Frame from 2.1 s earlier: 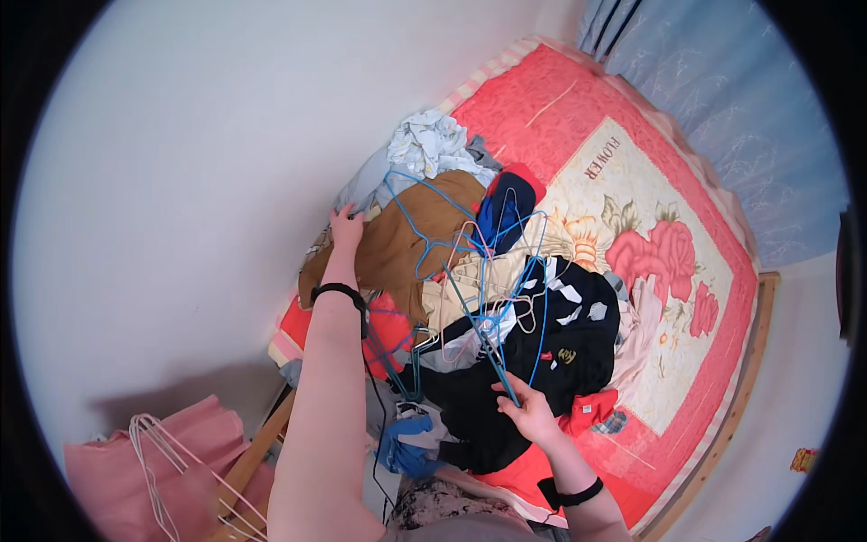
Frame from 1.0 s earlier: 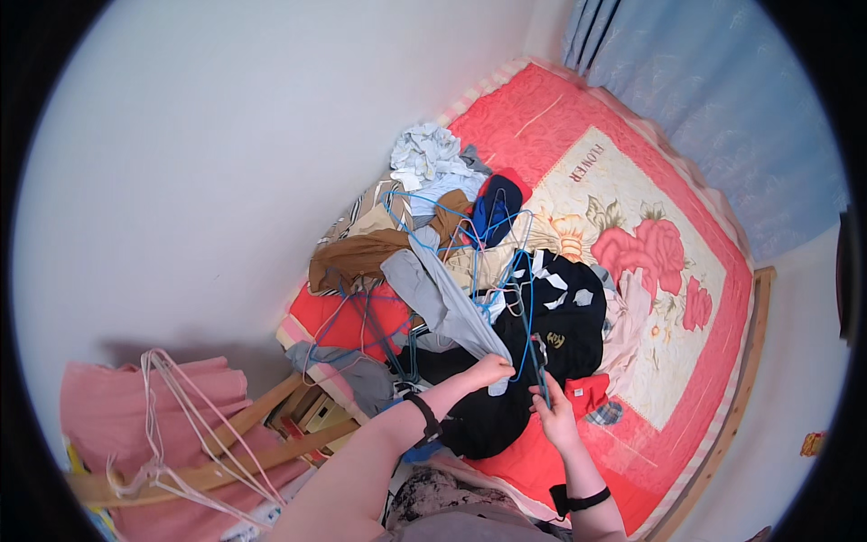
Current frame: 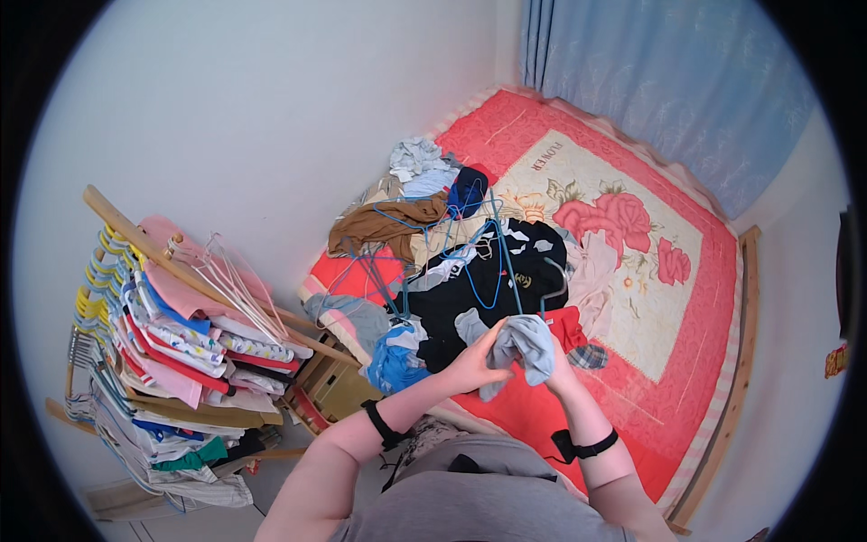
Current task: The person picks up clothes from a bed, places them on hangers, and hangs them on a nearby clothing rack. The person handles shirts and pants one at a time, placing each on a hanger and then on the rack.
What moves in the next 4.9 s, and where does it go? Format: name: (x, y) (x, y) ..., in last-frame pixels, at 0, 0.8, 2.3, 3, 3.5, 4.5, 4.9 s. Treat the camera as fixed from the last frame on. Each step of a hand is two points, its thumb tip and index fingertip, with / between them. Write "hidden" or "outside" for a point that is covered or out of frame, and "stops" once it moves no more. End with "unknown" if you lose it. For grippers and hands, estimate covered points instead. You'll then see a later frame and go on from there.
light gray pants: (515, 350) (441, 381) (382, 496) (316, 513) (287, 518) (265, 485) (281, 507)
teal hanger with metal hook: (518, 278) (489, 310) (340, 419) (329, 454) (345, 442) (355, 461) (344, 482)
left hand: (509, 371)/(506, 318) (431, 352)/(443, 345) (383, 516)/(371, 478) (270, 491)/(281, 480) (242, 495)/(255, 486) (195, 463)/(213, 439) (215, 475)/(193, 426)
right hand: (516, 347)/(514, 324) (498, 386)/(494, 383) (382, 475)/(369, 468) (369, 485)/(350, 474) (388, 468)/(390, 464) (396, 478)/(394, 475) (388, 491)/(390, 495)

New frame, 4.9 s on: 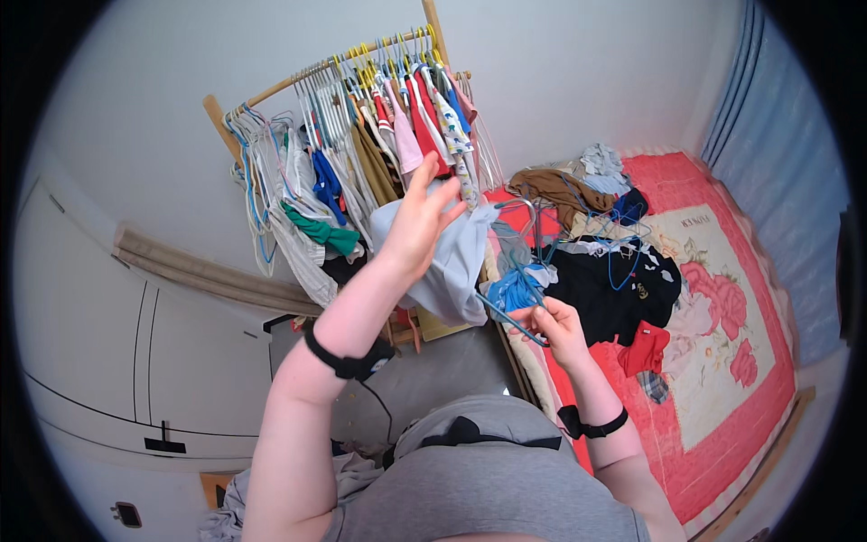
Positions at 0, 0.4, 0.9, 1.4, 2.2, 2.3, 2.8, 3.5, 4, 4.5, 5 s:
light gray pants: (447, 260) (423, 267) (420, 258) (407, 268) (451, 287) (451, 283) (411, 291) (419, 279) (429, 270) (412, 296) (432, 287)
teal hanger with metal hook: (501, 285) (493, 277) (470, 265) (476, 254) (504, 254) (513, 251) (500, 267) (537, 258) (539, 264) (517, 272) (492, 252)
left hand: (449, 179)/(433, 157) (466, 301)/(452, 290) (476, 288)/(474, 282) (445, 295)/(451, 282) (376, 240)/(370, 228) (370, 243)/(363, 236) (336, 224)/(325, 228) (338, 234)/(359, 235) (351, 227)/(361, 206) (347, 223)/(331, 218) (324, 217)/(310, 200)
right hand: (535, 308)/(526, 320) (528, 298)/(515, 309) (492, 302)/(501, 302) (514, 295)/(517, 303) (550, 291)/(556, 307) (557, 288)/(562, 308) (561, 307)/(563, 322) (589, 294)/(582, 308) (582, 318)/(577, 325) (567, 323)/(561, 328) (542, 305)/(548, 321)

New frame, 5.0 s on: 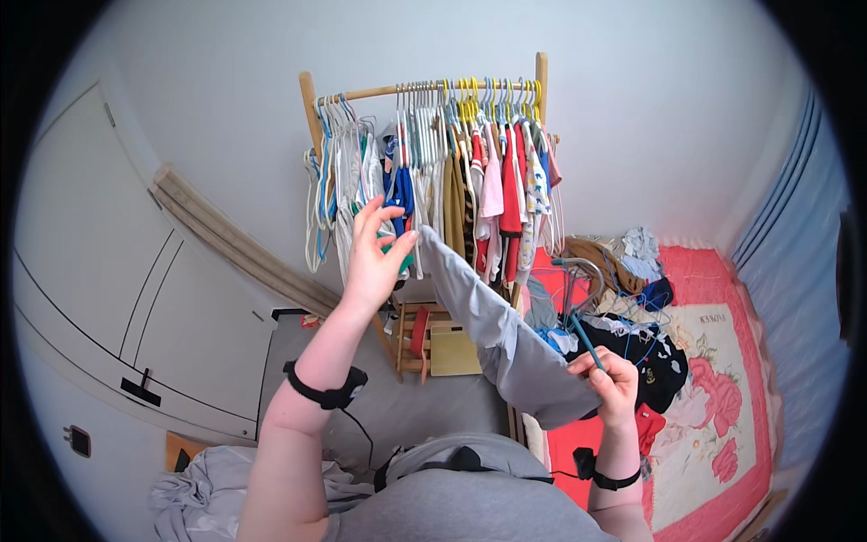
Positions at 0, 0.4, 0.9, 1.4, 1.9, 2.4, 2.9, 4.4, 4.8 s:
light gray pants: (499, 332) (413, 273) (366, 276) (361, 258) (386, 193) (398, 187) (411, 196) (415, 220) (415, 220)
teal hanger with metal hook: (558, 314) (454, 290) (368, 276) (359, 258) (386, 160) (395, 119) (409, 125) hidden hidden
left hand: (412, 237)/(403, 215) (474, 334)/(475, 306) (365, 298)/(379, 289) (356, 284)/(370, 269) (387, 167)/(394, 159) (399, 120)/(404, 118) (398, 158)/(390, 157) (487, 360)/(487, 358) (518, 374)/(517, 374)
right hand: (593, 371)/(590, 385) (464, 359)/(466, 350) (420, 253)/(421, 245) (400, 196)/(398, 189) (450, 198)/(451, 191) (435, 199)/(437, 193) (437, 208)/(445, 205) (540, 441)/(542, 434) (554, 475)/(562, 469)

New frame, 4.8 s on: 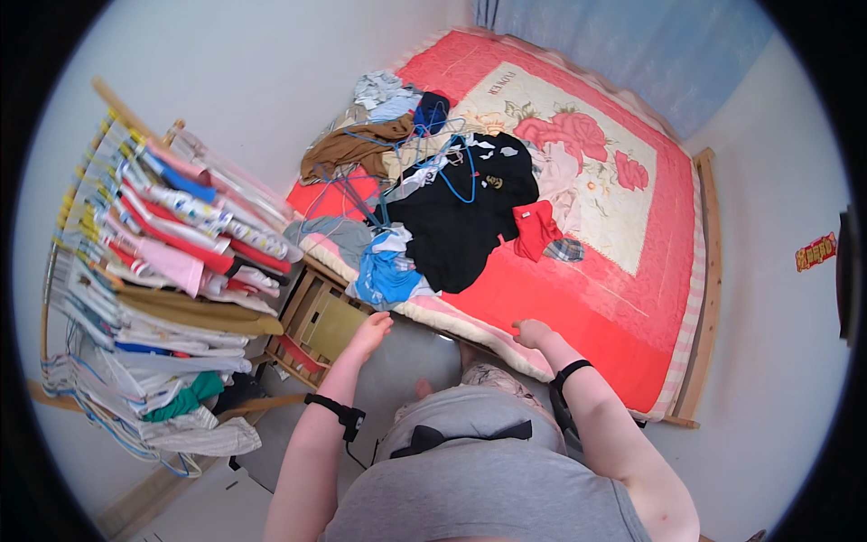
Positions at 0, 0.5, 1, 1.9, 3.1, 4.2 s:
second teal hanger with metal hook: (366, 201) (366, 201) (366, 201) (372, 207) (377, 169) (601, 258)
left hand: (390, 320)/(390, 315) (426, 281)/(425, 283) (398, 248)/(397, 247) (388, 244)/(378, 235) (404, 202)/(401, 207) (533, 240)/(530, 228)
right hand: (514, 339)/(513, 326) (527, 315)/(527, 308) (503, 276)/(501, 273) (498, 296)/(499, 296) (458, 238)/(457, 235) (582, 306)/(583, 297)

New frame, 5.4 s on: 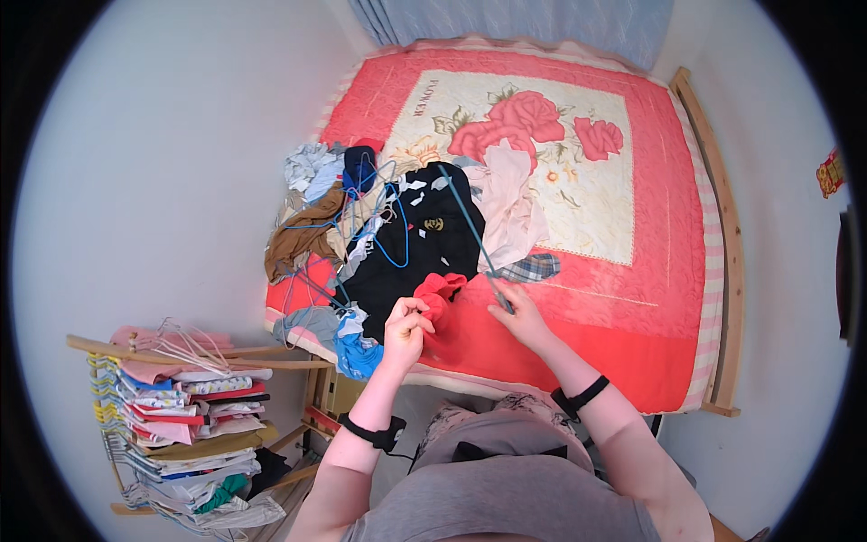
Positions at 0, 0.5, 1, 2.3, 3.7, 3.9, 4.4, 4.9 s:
second teal hanger with metal hook: (474, 241) (339, 318) (277, 384) (287, 376) (275, 386) (286, 375) (318, 376) (298, 406)
red shorts: (438, 298) (377, 415) (326, 458) (301, 467) (338, 470) (335, 457) (287, 457) (266, 427)
left hand: (417, 328)/(431, 330) (336, 418)/(341, 425) (299, 437)/(310, 418) (259, 476)/(269, 474) (342, 460)/(354, 437) (314, 437)/(321, 419) (271, 438)/(255, 419) (224, 409)/(231, 384)
right hand: (490, 311)/(492, 279) (393, 371)/(377, 350) (335, 421)/(344, 410) (342, 410)/(349, 401) (322, 408)/(331, 408) (333, 393)/(338, 390) (356, 389)/(366, 384) (333, 419)/(337, 424)

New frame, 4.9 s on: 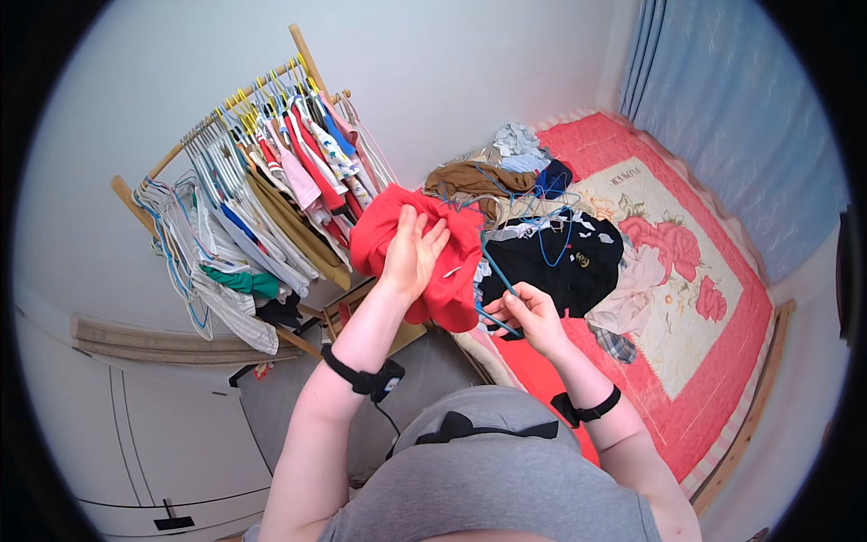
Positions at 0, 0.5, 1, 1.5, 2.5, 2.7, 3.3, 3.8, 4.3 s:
second teal hanger with metal hook: (485, 264) (466, 255) (437, 248) (445, 253) (426, 276) (426, 274) (439, 262) (431, 254) (375, 292)
red shorts: (420, 257) (420, 259) (399, 266) (421, 279) (345, 303) (335, 293) (333, 289) (363, 265) (309, 311)
left hand: (414, 208)/(415, 204) (437, 298)/(432, 290) (480, 306)/(481, 298) (373, 280)/(362, 261) (265, 239)/(279, 243) (252, 239)/(266, 241) (244, 239)/(239, 219) (366, 293)/(345, 269) (353, 308)/(359, 297)
right hand: (507, 296)/(498, 304) (500, 285)/(492, 293) (468, 285)/(473, 280) (487, 283)/(490, 283) (469, 310)/(468, 320) (464, 311)/(459, 318) (479, 294)/(478, 304) (469, 290)/(466, 301) (406, 310)/(401, 316)

